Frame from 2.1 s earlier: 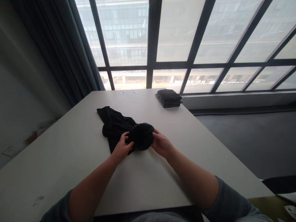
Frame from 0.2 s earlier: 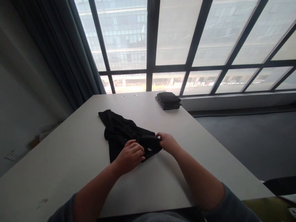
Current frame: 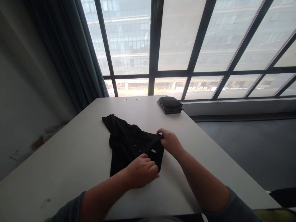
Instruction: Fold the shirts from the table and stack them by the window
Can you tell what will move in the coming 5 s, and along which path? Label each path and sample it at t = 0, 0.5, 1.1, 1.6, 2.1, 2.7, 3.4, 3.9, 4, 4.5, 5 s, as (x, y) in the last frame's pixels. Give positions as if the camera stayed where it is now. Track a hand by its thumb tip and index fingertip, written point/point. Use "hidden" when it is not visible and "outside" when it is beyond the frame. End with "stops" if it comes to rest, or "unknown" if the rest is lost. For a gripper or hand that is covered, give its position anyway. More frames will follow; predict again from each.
black polo shirt: (130, 145) (150, 154) (160, 141) (125, 127) (126, 112) (143, 141) (141, 165) (151, 159) (142, 143) (136, 156) (137, 150)
left hand: (158, 174)/(153, 173) (153, 142)/(163, 132) (154, 89)/(156, 86) (130, 86)/(131, 78) (91, 71)/(83, 53) (23, 87)/(36, 77) outside/(19, 83) unknown
right hand: (163, 138)/(158, 134) (166, 118)/(164, 119) (177, 90)/(168, 106) (137, 145)/(134, 122) (158, 96)/(150, 95) (252, 73)/(227, 81) outside/(253, 106) outside/(248, 75) unknown

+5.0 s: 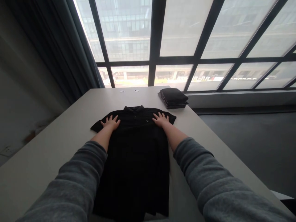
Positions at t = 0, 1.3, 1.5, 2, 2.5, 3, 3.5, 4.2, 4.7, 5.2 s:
black polo shirt: (135, 148) (133, 147) (132, 146) (133, 140) (134, 144) (133, 146) (132, 150) (132, 150) (131, 147) (131, 147)
left hand: (120, 119)/(117, 116) (111, 151)/(114, 142) (94, 201)/(103, 181) (80, 174)/(85, 168) (80, 205)/(80, 184) (83, 196)/(81, 175) (76, 197)/(77, 186) (167, 134)/(163, 129) (172, 137)/(168, 129) (172, 165)/(175, 151)
right hand: (152, 118)/(154, 114) (157, 137)/(154, 132) (162, 209)/(158, 187) (178, 172)/(174, 168) (192, 215)/(186, 205) (187, 203)/(181, 201) (189, 205)/(181, 200) (169, 121)/(168, 118) (165, 113)/(165, 107) (148, 130)/(144, 121)

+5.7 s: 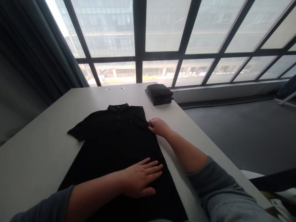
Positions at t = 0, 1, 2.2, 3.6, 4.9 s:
black polo shirt: (119, 151) (122, 147) (110, 156) (87, 159) (87, 159)
left hand: (156, 195)/(165, 175) (145, 113)/(141, 109) (78, 120)/(77, 118) (89, 145)/(92, 135) (79, 182)/(85, 165)
right hand: (150, 127)/(150, 126) (150, 128)/(151, 129) (88, 141)/(92, 132) (92, 122)/(95, 115) (93, 154)/(90, 144)

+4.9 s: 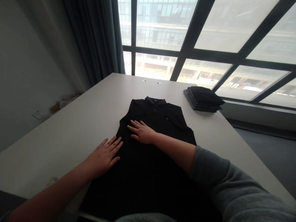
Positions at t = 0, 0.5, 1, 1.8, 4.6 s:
black polo shirt: (152, 147) (144, 153) (137, 149) (154, 158) (153, 149)
left hand: (119, 157)/(123, 144) (92, 186)/(92, 188) (86, 196)/(91, 198) outside (157, 203)/(156, 208)
right hand: (131, 136)/(128, 126) (125, 112)/(128, 110) (129, 106)/(130, 102) (145, 100)/(145, 100) (160, 103)/(161, 101)

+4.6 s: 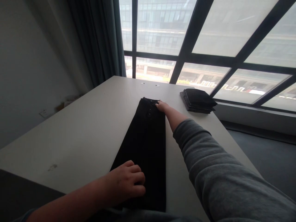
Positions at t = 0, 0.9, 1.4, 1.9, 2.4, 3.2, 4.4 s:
left hand: (141, 189)/(139, 192) (143, 121)/(148, 121) (146, 119)/(147, 119) (129, 159)/(136, 150) (101, 193)/(108, 191) (123, 206)/(125, 197) (136, 205)/(146, 188)
right hand: (155, 104)/(157, 102) (144, 158)/(141, 148) (138, 190)/(134, 187) (138, 201)/(133, 184) (145, 119)/(144, 118) (134, 202)/(135, 187) (146, 221)/(134, 204)

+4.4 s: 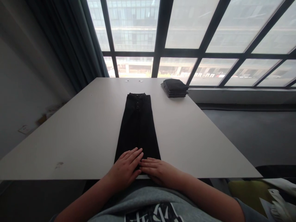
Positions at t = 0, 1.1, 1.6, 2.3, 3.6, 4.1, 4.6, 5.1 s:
black polo shirt: (138, 129) (141, 134) (140, 125) (140, 122) (142, 142) (142, 136) (142, 136) (142, 145)
left hand: (138, 170)/(144, 157) (116, 169)/(121, 170) (124, 129)/(125, 128) (139, 143)/(140, 132) (133, 107)/(129, 101) (135, 103)/(135, 100) (133, 104)/(131, 100) (125, 124)/(129, 123)
right hand: (148, 177)/(137, 170) (170, 164)/(166, 163) (158, 128)/(154, 126) (144, 145)/(141, 133) (149, 108)/(149, 104) (150, 103)/(150, 98) (151, 104)/(150, 97) (157, 124)/(152, 121)

